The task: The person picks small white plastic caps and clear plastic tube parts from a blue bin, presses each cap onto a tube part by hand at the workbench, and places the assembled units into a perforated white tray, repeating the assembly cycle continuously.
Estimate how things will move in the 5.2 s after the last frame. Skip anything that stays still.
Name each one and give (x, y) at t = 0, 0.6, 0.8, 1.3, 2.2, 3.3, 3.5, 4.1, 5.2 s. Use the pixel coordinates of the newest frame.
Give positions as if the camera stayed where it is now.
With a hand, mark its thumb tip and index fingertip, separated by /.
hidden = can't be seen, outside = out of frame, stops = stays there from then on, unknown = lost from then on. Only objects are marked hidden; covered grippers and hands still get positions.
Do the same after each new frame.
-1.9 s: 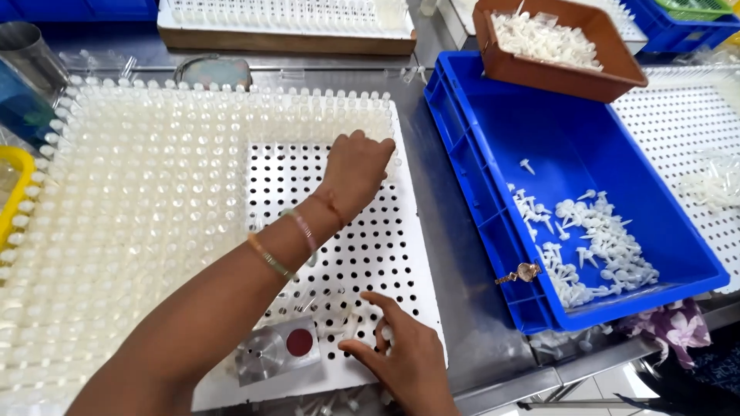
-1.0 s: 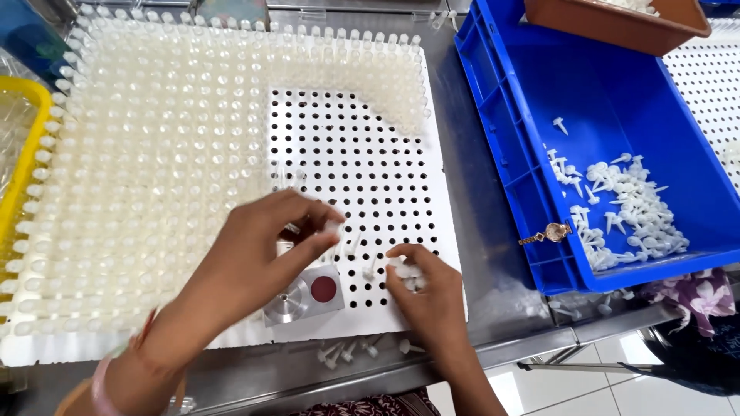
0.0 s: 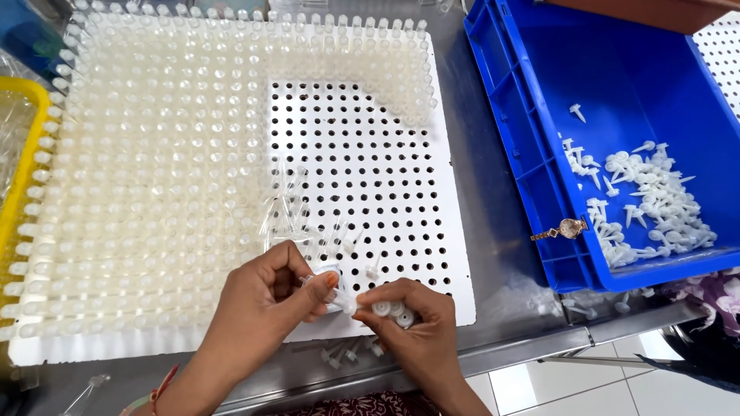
handful of white plastic caps: (394, 312) (432, 291) (437, 300) (455, 301) (401, 303) (420, 262) (403, 266) (353, 278) (406, 266)
clear plastic tube: (321, 289) (420, 138) hidden hidden hidden hidden hidden hidden hidden
clear plastic tube: hidden hidden hidden hidden (295, 277) (330, 114) hidden hidden hidden
left hand: (329, 281)/(312, 291) (431, 146)/(411, 138) (444, 107)/(442, 94) (390, 183)/(379, 164) (304, 291)/(308, 274) (352, 118)/(338, 113) (351, 69)/(340, 54) (292, 176)/(290, 156) (307, 295)/(308, 261)
right hand: (361, 313)/(366, 296) (433, 264)/(423, 244) (440, 271)/(427, 243) (461, 271)/(446, 253) (401, 270)/(387, 278) (386, 249)/(379, 239) (356, 271)/(355, 237) (340, 285)/(356, 267) (424, 237)/(403, 251)

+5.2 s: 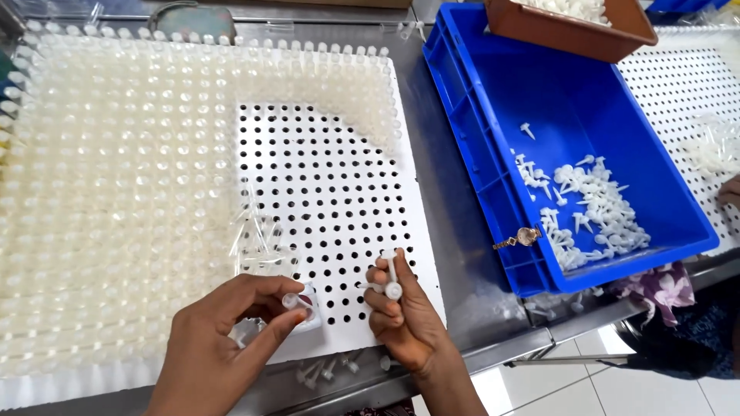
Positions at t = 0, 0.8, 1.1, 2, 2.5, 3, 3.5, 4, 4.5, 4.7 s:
handful of white plastic caps: (388, 281) (385, 304) (374, 321) (389, 319) (384, 327) (381, 326) (377, 320) (371, 314) (375, 317) (382, 314)
clear plastic tube: hidden hidden hidden hidden (254, 200) (290, 306) (293, 306) (311, 305) hidden hidden
left hand: (297, 316)/(296, 282) (303, 309)/(301, 291) (297, 303)/(287, 307) (309, 108)/(295, 83) (253, 217)/(253, 208) (292, 319)/(295, 311) (303, 317)/(304, 300) (308, 308)/(297, 307) (292, 96)/(281, 84) (298, 97)/(289, 82)
right hand: (404, 253)/(385, 267) (353, 302)/(356, 298) (333, 322)/(336, 317) (392, 291)/(380, 278) (381, 296)/(366, 290) (359, 308)/(352, 308) (352, 310)/(347, 309) (346, 310)/(343, 308) (383, 297)/(370, 277) (391, 291)/(376, 284)

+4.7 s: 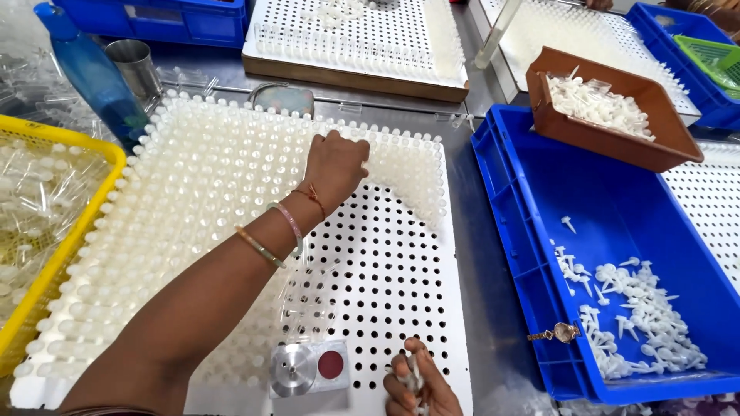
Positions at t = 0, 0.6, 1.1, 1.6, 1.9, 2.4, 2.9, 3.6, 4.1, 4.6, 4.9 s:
handful of white plastic caps: (413, 378) (406, 388) (402, 402) (406, 395) (410, 389) (406, 390) (405, 382) (415, 380) (415, 395) (412, 393) (405, 395)
clear plastic tube: hidden (327, 286) (337, 355) (337, 357) (350, 369) hidden hidden hidden hidden hidden hidden
left hand: (365, 170)/(360, 158) (342, 307)/(343, 292) (339, 368)/(342, 360) (345, 358)/(335, 365) (363, 366)/(350, 353) (349, 175)/(347, 162) (347, 170)/(342, 154) (320, 221)/(315, 212) (312, 258)/(314, 256) (336, 370)/(337, 362) (335, 379)/(333, 360)
right hand: (424, 356)/(410, 346) (414, 362)/(405, 349) (405, 365)/(393, 352) (377, 382)/(373, 378) (383, 372)/(381, 372) (401, 362)/(401, 353) (413, 356)/(403, 352) (420, 360)/(410, 344) (417, 368)/(406, 345) (400, 371)/(385, 367) (377, 389)/(376, 386)

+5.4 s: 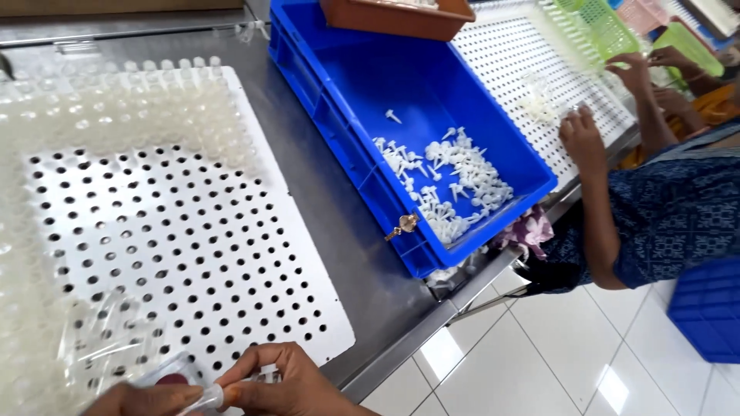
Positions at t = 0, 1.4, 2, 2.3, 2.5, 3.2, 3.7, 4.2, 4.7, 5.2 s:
handful of white plastic caps: (266, 377) (269, 371) (256, 388) hidden hidden hidden (286, 348) (260, 361) (254, 387) (261, 375)
clear plastic tube: hidden hidden outside (125, 415) outside outside hidden hidden hidden hidden
left hand: (181, 398)/(185, 389) (51, 294)/(57, 287) outside/(131, 415) outside/(125, 407) outside (21, 165)/outside (67, 275)/(56, 266) (57, 315)/(52, 293) outside/(136, 394) (139, 411)/(137, 384)
right hand: (230, 389)/(228, 389) (266, 353)/(246, 343) (247, 366)/(239, 374) (246, 368)/(239, 369) (234, 382)/(235, 375) (248, 336)/(232, 349) (282, 333)/(270, 310) (261, 337)/(241, 334) (237, 362)/(227, 338) (219, 379)/(215, 371)

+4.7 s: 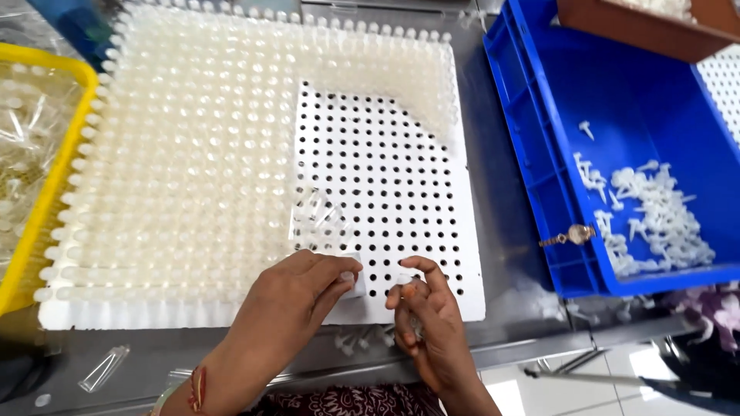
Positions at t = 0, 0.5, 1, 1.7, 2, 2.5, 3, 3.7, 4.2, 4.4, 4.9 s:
clear plastic tube: (346, 276) (348, 271) (353, 294) (292, 58) hidden hidden hidden hidden hidden hidden hidden
clear plastic tube: hidden hidden hidden hidden hidden (315, 203) (339, 276) (346, 184) (396, 84) hidden hidden
left hand: (350, 284)/(352, 269) (352, 282)/(354, 263) (365, 305)/(348, 297) (297, 73)/(294, 56) (295, 169)/(278, 149) (324, 211)/(323, 208) (344, 287)/(346, 275) (379, 185)/(363, 182) (397, 93)/(393, 80) (388, 105)/(388, 89) (298, 201)/(306, 200)
right hand: (408, 286)/(401, 265) (389, 293)/(385, 286) (383, 297)/(381, 297) (427, 294)/(422, 271) (422, 290)/(420, 277) (422, 286)/(411, 287) (394, 297)/(390, 292) (399, 280)/(391, 277) (392, 345)/(400, 333) (367, 367)/(373, 339) (329, 394)/(320, 352)

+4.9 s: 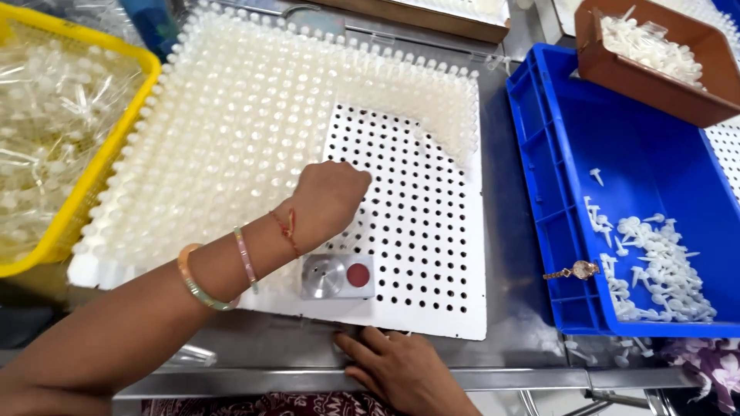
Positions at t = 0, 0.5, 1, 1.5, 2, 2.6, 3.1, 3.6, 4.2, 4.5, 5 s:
small pile of white plastic caps: (374, 347) (377, 351) (379, 356) (388, 354) (390, 355) (408, 354) (417, 355) (463, 371) (514, 293) (497, 278) (465, 298)
clear plastic tube: hidden (318, 240) (286, 332) hidden hidden hidden hidden hidden hidden hidden hidden
left hand: (343, 196)/(350, 197) (329, 259)/(326, 230) (282, 343)/(290, 324) (350, 370)/(355, 351) (379, 370)/(373, 347) unknown
right hand: (347, 376)/(343, 337) (348, 370)/(368, 363) (367, 353)/(381, 344) (408, 358)/(410, 338) (395, 369)/(403, 343) (411, 352)/(423, 323) (417, 353)/(427, 345) (523, 351)/(486, 362) (540, 276)/(529, 280) (519, 270)/(508, 265) (482, 279)/(463, 261)

